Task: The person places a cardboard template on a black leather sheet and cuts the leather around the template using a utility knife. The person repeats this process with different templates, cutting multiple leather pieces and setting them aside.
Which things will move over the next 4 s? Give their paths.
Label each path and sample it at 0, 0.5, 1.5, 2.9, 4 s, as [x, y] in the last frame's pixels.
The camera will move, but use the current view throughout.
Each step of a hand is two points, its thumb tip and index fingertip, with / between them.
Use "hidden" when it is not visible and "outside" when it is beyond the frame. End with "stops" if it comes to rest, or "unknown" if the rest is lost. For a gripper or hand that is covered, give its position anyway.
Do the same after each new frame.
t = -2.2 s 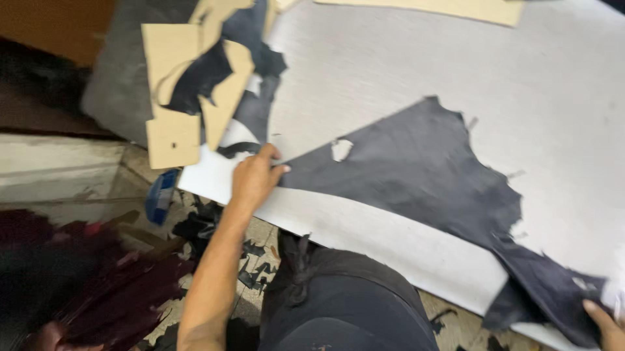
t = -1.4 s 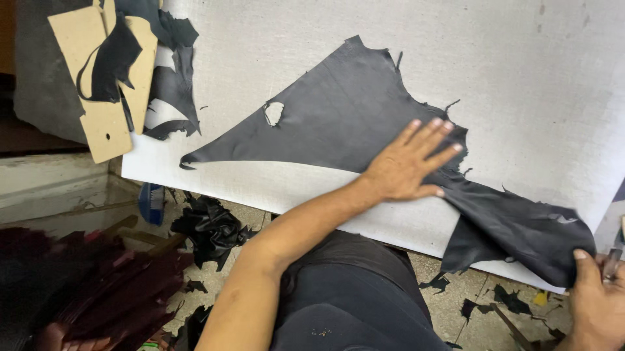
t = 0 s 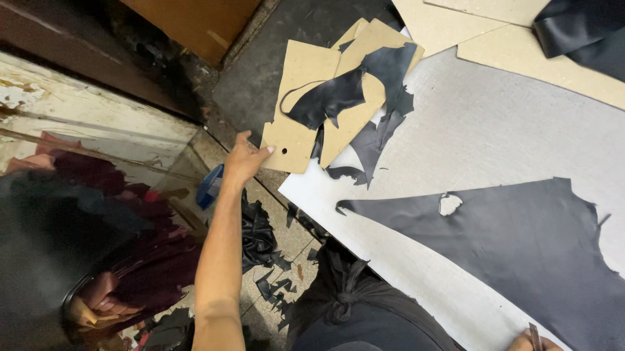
large cardboard template with hole: [301, 112] [237, 51] [463, 292] [538, 267] [540, 267]
left hand: [269, 148]/[247, 132] [222, 112]/[211, 102] [410, 220]/[419, 231] [438, 221]/[451, 214] [508, 271]/[518, 238]

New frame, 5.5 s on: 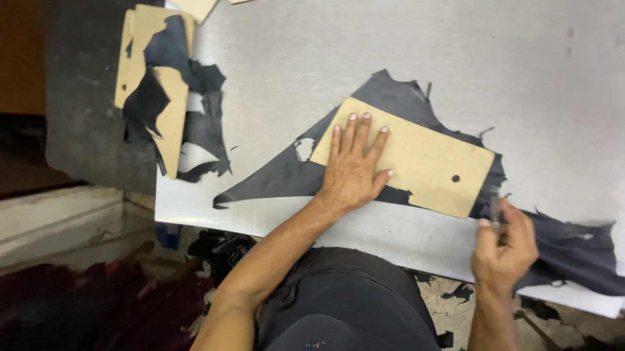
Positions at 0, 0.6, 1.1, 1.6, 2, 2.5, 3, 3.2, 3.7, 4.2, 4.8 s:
large cardboard template with hole: [405, 161] [417, 174] [418, 163] [400, 162] [401, 161] [414, 158] [419, 163] [419, 161] [409, 159] [405, 159] [391, 153]
metal utility knife: [495, 210] [336, 150] [361, 116] [370, 102] [497, 160] [386, 189] [331, 172] [342, 176] [430, 206] [479, 232] [518, 159]
left hand: [392, 173]/[384, 128] [412, 178]/[391, 142] [412, 181]/[397, 140] [411, 185]/[391, 132] [403, 186]/[384, 130] [346, 137]/[377, 134] [349, 137]/[391, 134] [347, 141]/[387, 135] [335, 139]/[384, 136] [365, 151]/[390, 134] [440, 216]/[463, 164]
right hand: [482, 216]/[497, 196] [362, 145]/[343, 139] [378, 117]/[356, 115] [400, 124]/[382, 100] [522, 181]/[503, 156] [411, 207]/[401, 192] [349, 189]/[335, 170] [370, 197]/[355, 177] [464, 231]/[448, 206] [475, 228]/[491, 215] [539, 176]/[529, 159]

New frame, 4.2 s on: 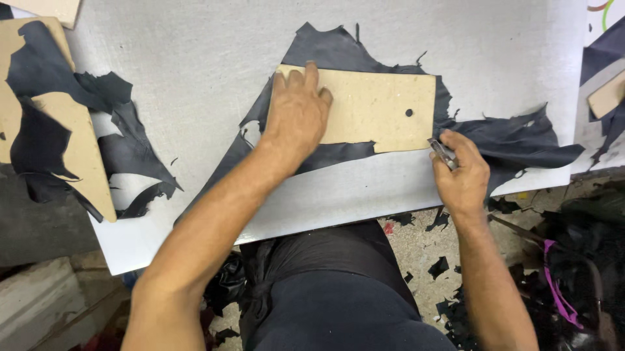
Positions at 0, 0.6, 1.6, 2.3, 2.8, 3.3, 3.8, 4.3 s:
black leather sheet: [332, 54] [332, 54] [332, 54] [332, 54] [487, 137] [502, 146] stops
large cardboard template with hole: [353, 109] [338, 108] [335, 116] [336, 115] [341, 105] [342, 102] stops
metal utility knife: [442, 153] [452, 73] [431, 77] [443, 44] [487, 106] [441, 150] [393, 148] [385, 147]
left hand: [312, 115]/[330, 89] [404, 152]/[407, 95] [401, 159]/[408, 103] [401, 157]/[408, 103] [384, 135]/[386, 90] [372, 133]/[382, 91] [377, 134]/[386, 92] [379, 137]/[387, 94]
right hand: [437, 150]/[447, 133] [475, 82]/[462, 69] [466, 62]/[442, 70] [458, 42]/[430, 44] [499, 119]/[496, 104] [455, 165]/[452, 150] [423, 155]/[409, 145] [412, 153]/[395, 144]

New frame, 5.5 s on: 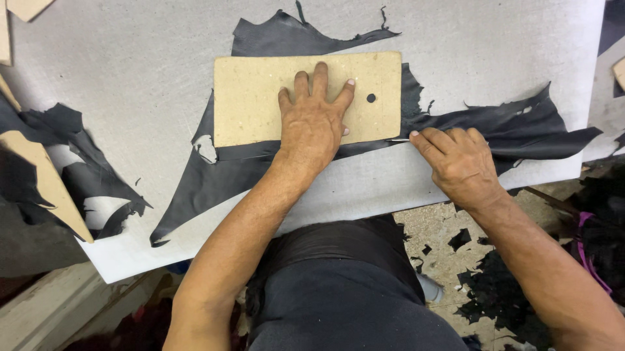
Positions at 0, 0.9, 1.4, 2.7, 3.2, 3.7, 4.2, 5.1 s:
large cardboard template with hole: [308, 99] [290, 112] [290, 111] [298, 109] outside outside stops
metal utility knife: [402, 140] [413, 137] [419, 126] [409, 160] [400, 106] [436, 111] [390, 43] [346, 42]
rectangular black leather panel: hidden hidden hidden hidden [314, 102] [324, 102] [328, 64] outside
long tapered black leather offcut: hidden hidden hidden hidden [194, 198] [228, 181] [210, 180] [240, 178]
left hand: [346, 131]/[353, 88] [344, 148]/[337, 99] [354, 145]/[338, 96] [318, 137]/[321, 66] [83, 28]/[73, 11] [330, 203]/[336, 156] [317, 169]/[288, 90] outside
right hand: [440, 149]/[416, 136] [418, 156]/[422, 141] [420, 147]/[425, 125] [409, 182]/[412, 161] [376, 132]/[402, 125] [403, 118]/[411, 122] [349, 58]/[356, 30] [317, 54]/[318, 40]

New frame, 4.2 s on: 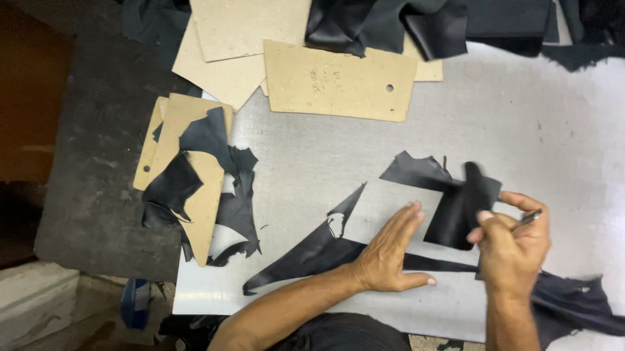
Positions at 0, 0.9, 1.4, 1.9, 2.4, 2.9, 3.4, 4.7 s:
black leather sheet: [576, 307] [576, 307] [576, 307] [567, 316] [580, 274] [510, 228] stops
metal utility knife: [525, 220] [468, 198] [480, 328] [521, 350] [578, 312] [542, 281] [511, 253] hidden
rectangular black leather panel: [461, 210] [329, 78] [333, 98] stops
long tapered black leather offcut: [322, 253] [332, 259] [343, 257] [363, 272] [363, 272] [364, 268] [385, 250] [421, 281]
left hand: [433, 282]/[430, 216] [292, 91]/[284, 62] [328, 234]/[327, 222] [485, 280]/[483, 267] [548, 247]/[532, 227] [312, 252]/[299, 241] [311, 254]/[300, 254] [315, 263]/[310, 258]
right hand: [486, 215]/[498, 201] [441, 196]/[440, 186] [480, 325]/[482, 315] [498, 346]/[504, 349] [549, 305]/[554, 309] [519, 257]/[529, 255] [496, 256]/[513, 263] [572, 350]/[581, 338]

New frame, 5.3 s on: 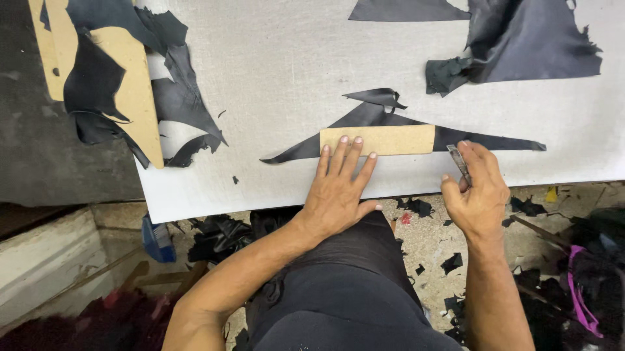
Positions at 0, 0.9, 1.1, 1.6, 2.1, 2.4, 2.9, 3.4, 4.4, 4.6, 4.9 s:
black leather sheet: [527, 44] [527, 44] [527, 44] [527, 44] [527, 44] [527, 44] [527, 44] [527, 44] [381, 127] [387, 124] [436, 95]
metal utility knife: [459, 164] [399, 127] [462, 136] [432, 175] [335, 163] [340, 182] [414, 134] outside [454, 102] [450, 102] [493, 45]
narrow cardboard template: [377, 140] [375, 141] [380, 140] [379, 140] [398, 143] [416, 141] [273, 23] stops
long tapered black leather offcut: [381, 118] [381, 118] [381, 118] [381, 118] [381, 118] [381, 118] [391, 101] [527, 217] hidden hidden hidden
narrow black leather strip: hidden hidden hidden hidden hidden hidden [385, 138] [620, 115] outside stops
left hand: [379, 204]/[369, 155] [385, 202]/[366, 151] [390, 193]/[379, 143] [390, 164]/[415, 130] [390, 136]/[389, 134] [389, 137]/[394, 138] [355, 105]/[349, 80] [483, 175]/[481, 167] [330, 24]/[332, 14] [343, 11]/[349, 3] [399, 36]/[409, 21]
right hand: [454, 176]/[459, 145] [435, 141]/[417, 123] [480, 151]/[472, 134] [434, 196]/[439, 175] [334, 165]/[335, 151] [346, 204]/[341, 181] [425, 151]/[434, 148] [615, 80]/outside [444, 113]/[457, 109] [451, 103]/[461, 104] [490, 60]/[504, 57]

